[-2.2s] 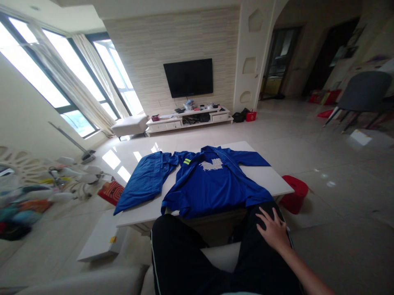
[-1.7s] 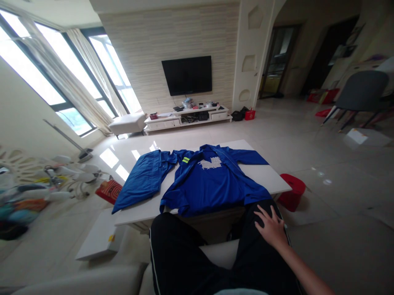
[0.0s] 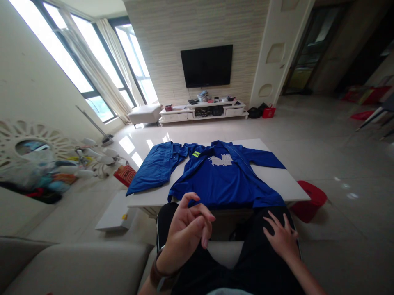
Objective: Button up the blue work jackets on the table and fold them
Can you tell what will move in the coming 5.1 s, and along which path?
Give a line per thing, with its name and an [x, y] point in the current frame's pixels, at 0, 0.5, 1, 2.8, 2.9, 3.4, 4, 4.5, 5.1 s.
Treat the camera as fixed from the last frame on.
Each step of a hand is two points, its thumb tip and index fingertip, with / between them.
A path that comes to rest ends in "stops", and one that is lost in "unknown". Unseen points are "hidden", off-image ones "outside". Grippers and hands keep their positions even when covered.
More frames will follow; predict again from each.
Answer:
blue work jacket with yellow reflective stripes: [222, 173] [222, 173] [222, 173] [215, 167] [215, 166] [216, 165] [216, 163] [216, 161] [216, 159]
left hand: [203, 215]/[199, 202] [212, 215]/[203, 208] [201, 197]/[199, 191] [184, 175]/[184, 174] [186, 172]/[186, 171] [201, 177]/[200, 172] [214, 189]/[212, 181] [217, 189]/[218, 189] [211, 168]/[212, 170]
right hand: [267, 227]/[264, 218] [267, 228]/[264, 219] [239, 197]/[239, 191] unknown

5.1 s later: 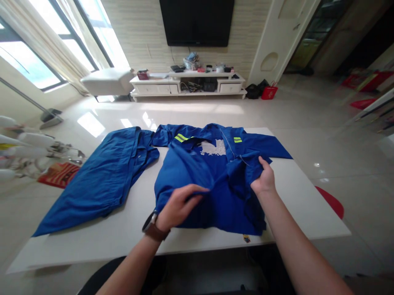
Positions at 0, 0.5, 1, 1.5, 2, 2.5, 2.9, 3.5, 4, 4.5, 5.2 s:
left hand: [200, 195]/[202, 194] [201, 192]/[205, 191] [204, 190]/[211, 189] [206, 191]/[209, 189] [204, 191]/[207, 187] [203, 193]/[207, 188] [203, 195]/[210, 189] [204, 194]/[207, 193] [206, 196]/[208, 195] [204, 195]/[209, 200] [206, 194]/[209, 194]
right hand: [257, 157]/[256, 153] [220, 176]/[221, 175] [214, 180]/[214, 182] [210, 186]/[210, 186] [210, 189]/[209, 189] [209, 187]/[207, 191] [208, 191]/[209, 191] [208, 191]/[210, 191] [208, 191]/[211, 193] stops

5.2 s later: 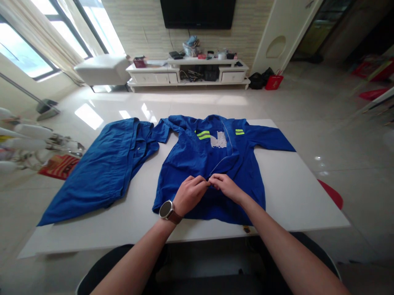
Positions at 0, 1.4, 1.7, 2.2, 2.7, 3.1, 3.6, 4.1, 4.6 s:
left hand: [207, 186]/[210, 186] [186, 229]/[179, 223] [205, 199]/[206, 197] [211, 204]/[213, 201] [213, 200]/[213, 200] [213, 198]/[213, 199] [213, 196]/[213, 198] [212, 196]/[214, 197] [214, 193]/[214, 191]
right hand: [209, 180]/[211, 186] [265, 220]/[261, 221] [229, 193]/[221, 187] [226, 197]/[221, 198] [220, 194]/[213, 189] [215, 197]/[221, 198] [217, 194]/[215, 196] stops

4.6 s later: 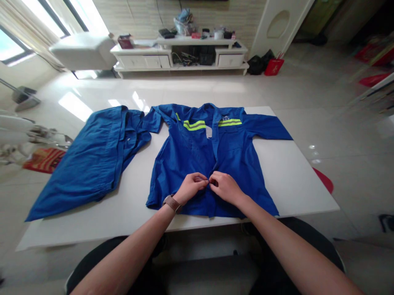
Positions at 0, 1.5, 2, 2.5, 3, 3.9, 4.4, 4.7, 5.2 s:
right hand: [212, 185]/[210, 186] [209, 183]/[210, 180] [211, 184]/[207, 181] [209, 181]/[209, 179] [209, 182]/[207, 182] [210, 181]/[208, 183] [209, 178]/[211, 176] [208, 174]/[212, 178] [209, 176]/[215, 183]

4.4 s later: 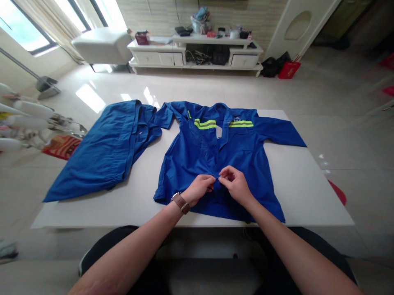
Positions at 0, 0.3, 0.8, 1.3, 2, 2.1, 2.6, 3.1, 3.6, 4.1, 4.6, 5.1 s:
blue work jacket with yellow reflective stripes: [218, 156] [218, 155] [218, 155] [216, 157] [216, 160] [216, 161] [217, 178] [219, 179] [221, 176] stops
left hand: [218, 179]/[215, 185] [223, 182]/[218, 184] [220, 187]/[217, 188] [179, 196]/[187, 191] [175, 212]/[179, 210] [188, 200]/[195, 192] [198, 204]/[194, 206] [202, 197]/[206, 192] [216, 198]/[219, 195] [215, 194]/[219, 194] [215, 195]/[216, 195] [217, 192]/[215, 192]
right hand: [219, 178]/[220, 176] [218, 174]/[221, 179] [218, 176]/[223, 183] [237, 208]/[239, 211] [248, 225]/[245, 226] [239, 207]/[233, 202] [239, 207]/[235, 205] [222, 196]/[208, 187] [230, 198]/[227, 198] [222, 190]/[221, 189] [222, 189]/[220, 182] [221, 194]/[221, 194]

